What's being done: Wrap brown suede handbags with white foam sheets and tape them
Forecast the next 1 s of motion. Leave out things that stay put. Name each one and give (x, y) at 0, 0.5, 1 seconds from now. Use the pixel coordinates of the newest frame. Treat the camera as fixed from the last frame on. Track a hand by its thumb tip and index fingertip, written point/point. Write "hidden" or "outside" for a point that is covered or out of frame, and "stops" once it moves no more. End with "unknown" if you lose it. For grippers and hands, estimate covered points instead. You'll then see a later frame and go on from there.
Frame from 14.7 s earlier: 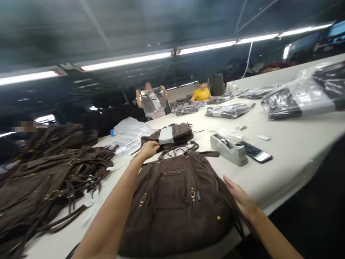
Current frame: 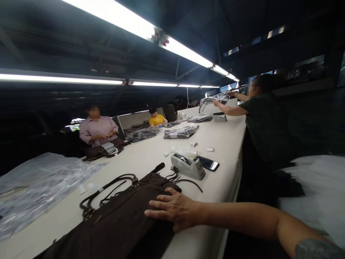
brown suede handbag: (116, 223) (106, 237) (110, 242)
right hand: (171, 229)/(148, 212) (152, 241)/(142, 222) (154, 228)/(148, 224)

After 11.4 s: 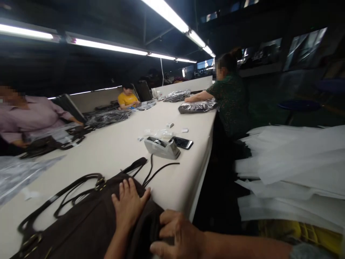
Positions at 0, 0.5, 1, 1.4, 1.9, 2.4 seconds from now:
brown suede handbag: (89, 230) outside (77, 244) outside outside outside
left hand: (144, 193)/(130, 183) (146, 195)/(131, 186) (145, 196)/(134, 186) (147, 197)/(137, 188) (139, 201)/(132, 188) (137, 202)/(131, 191)
right hand: (150, 258)/(166, 255) (117, 186)/(116, 184) unknown

